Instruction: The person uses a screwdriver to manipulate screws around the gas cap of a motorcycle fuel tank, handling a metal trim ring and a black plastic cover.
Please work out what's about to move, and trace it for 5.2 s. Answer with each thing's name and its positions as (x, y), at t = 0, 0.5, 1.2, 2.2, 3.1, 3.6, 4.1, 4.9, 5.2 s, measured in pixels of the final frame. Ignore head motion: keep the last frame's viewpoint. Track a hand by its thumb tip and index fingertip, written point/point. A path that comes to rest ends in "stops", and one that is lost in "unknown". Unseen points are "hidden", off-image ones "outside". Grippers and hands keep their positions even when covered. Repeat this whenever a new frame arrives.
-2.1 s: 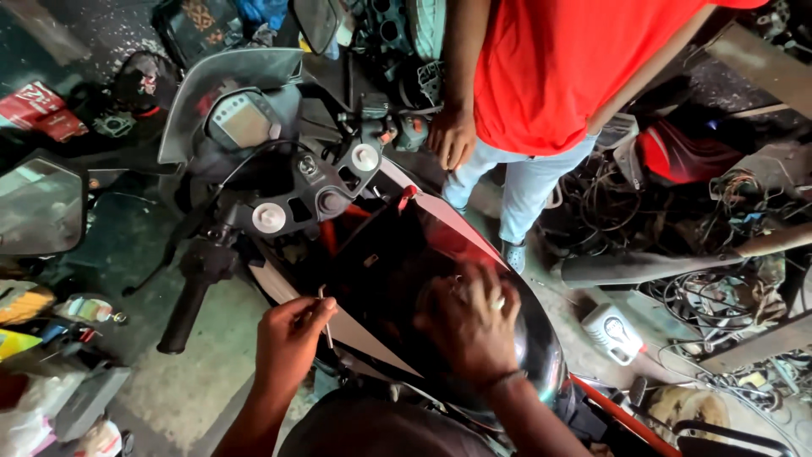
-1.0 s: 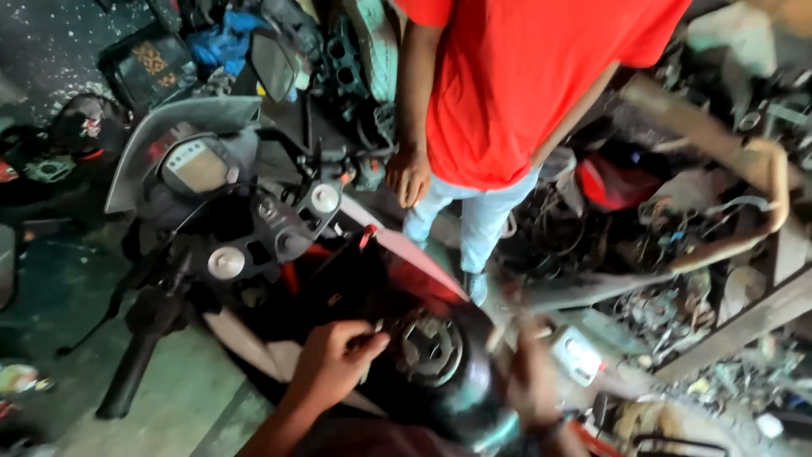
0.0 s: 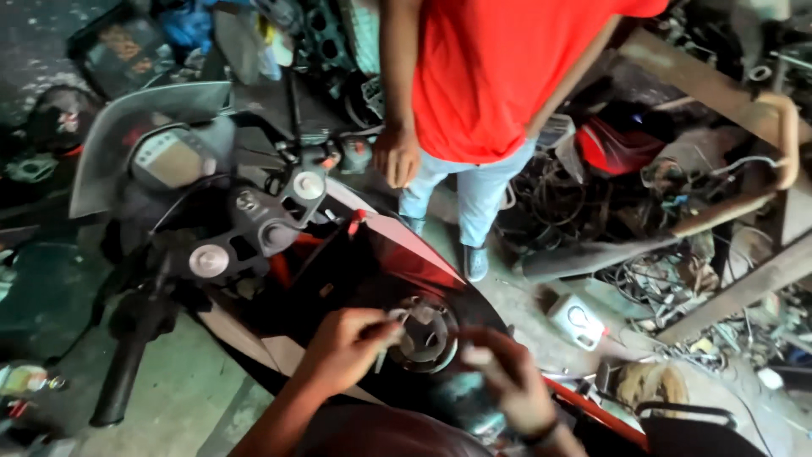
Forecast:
silver L-shaped hex key screwdriver: (386, 345) (433, 279) (429, 294) (430, 299) (432, 311) (426, 301) (435, 300) hidden hidden
left hand: (403, 329)/(394, 335) (442, 294)/(423, 290) (408, 285)/(392, 300) (418, 303)/(393, 315) (424, 314)/(395, 324) (408, 312)/(402, 304) (405, 312)/(428, 295) (405, 304)/(420, 300) (406, 293)/(420, 293)
right hand: (501, 346)/(475, 321) (452, 293)/(446, 281) (448, 303)/(445, 289) (465, 383)/(444, 356) (457, 318)/(450, 299) (447, 306)/(445, 292) (451, 308)/(450, 293) (450, 319)/(449, 297) (450, 319)/(450, 300)

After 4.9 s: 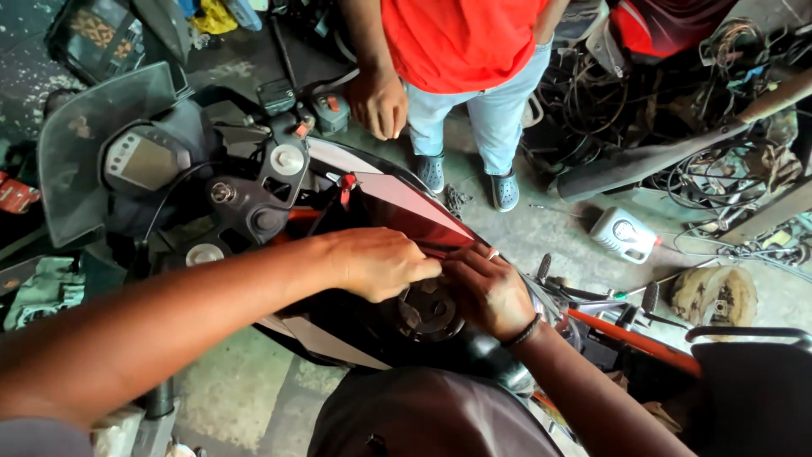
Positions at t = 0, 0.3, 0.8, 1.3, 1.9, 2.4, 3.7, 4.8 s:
silver L-shaped hex key screwdriver: hidden hidden (424, 260) (425, 261) (427, 263) (428, 261) (450, 267) (470, 272)
left hand: (403, 281)/(418, 273) (402, 268)/(416, 265) (400, 267)/(390, 241) (404, 273)/(392, 246) (448, 268)/(442, 252) (447, 273)/(453, 254) (437, 276)/(438, 267) (466, 279)/(455, 276)
right hand: (451, 288)/(445, 267) (452, 288)/(447, 269) (459, 283)/(435, 259) (429, 248)/(413, 255) (439, 250)/(435, 245) (443, 253)/(430, 235) (491, 270)/(455, 258) (486, 276)/(480, 270)

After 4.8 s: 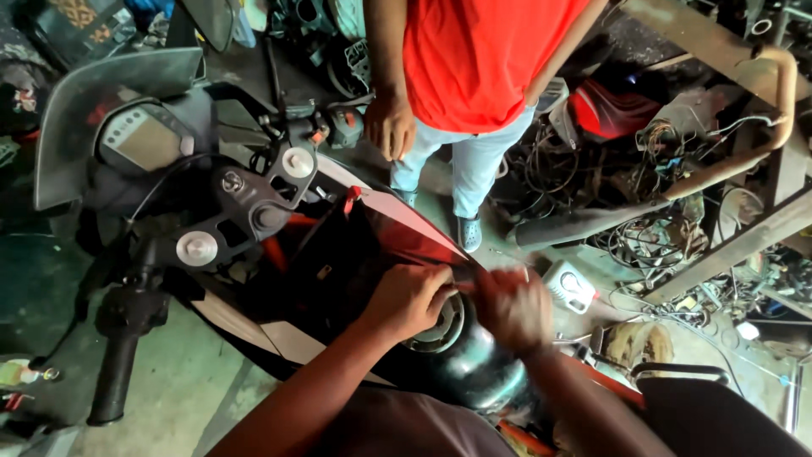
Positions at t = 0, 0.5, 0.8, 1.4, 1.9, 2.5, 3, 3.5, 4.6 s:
silver L-shaped hex key screwdriver: (457, 286) (528, 240) (581, 221) hidden hidden hidden hidden hidden hidden
left hand: (453, 292)/(443, 288) (408, 289)/(394, 260) (379, 291)/(375, 286) (101, 339)/(95, 354) (102, 358)/(110, 375) (131, 346)/(139, 363) (125, 347)/(134, 364) (100, 375)/(109, 378) (108, 362)/(117, 378)
right hand: (471, 292)/(465, 285) (534, 257)/(515, 266) (590, 244)/(554, 224) (478, 280)/(456, 270) (467, 251)/(452, 255) (478, 259)/(457, 263) (474, 246)/(450, 248) (449, 272)/(441, 254) (460, 268)/(439, 270)

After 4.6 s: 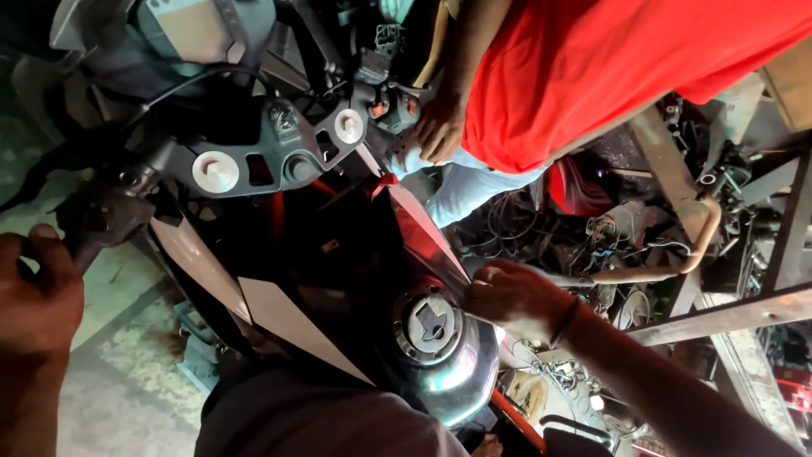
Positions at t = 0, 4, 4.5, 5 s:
right hand: (481, 306)/(463, 301) (462, 311)/(463, 309) (473, 306)/(463, 297) (475, 298)/(452, 300)

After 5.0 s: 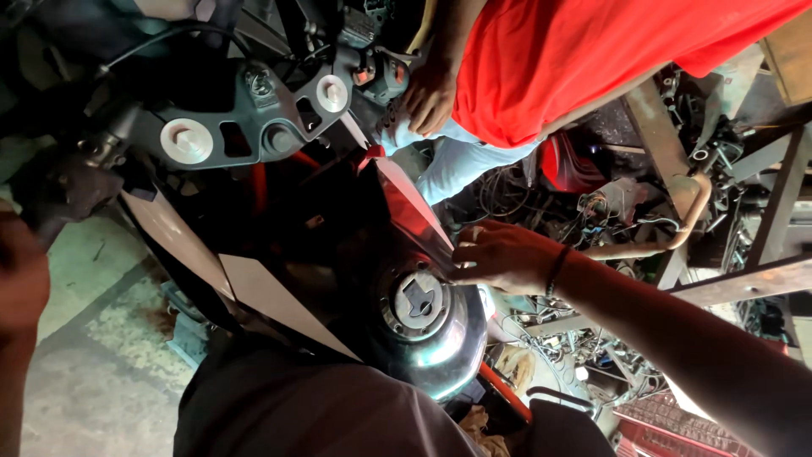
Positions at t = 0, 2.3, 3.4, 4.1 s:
left hand: (11, 236)/(14, 233) (6, 228)/(5, 239) outside/(7, 239) outside/(15, 240)

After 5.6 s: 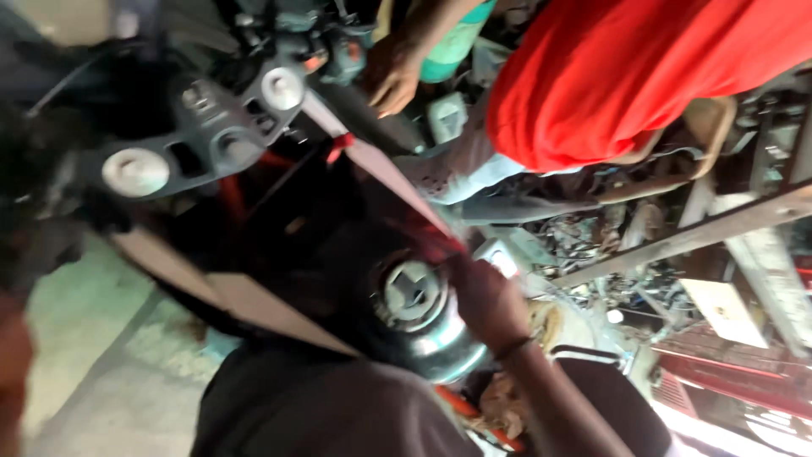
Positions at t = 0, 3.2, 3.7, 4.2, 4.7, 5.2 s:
right hand: (454, 275)/(450, 268) (416, 256)/(401, 234) (445, 301)/(451, 279) (447, 307)/(451, 288) (447, 313)/(448, 294) (440, 360)/(445, 350)

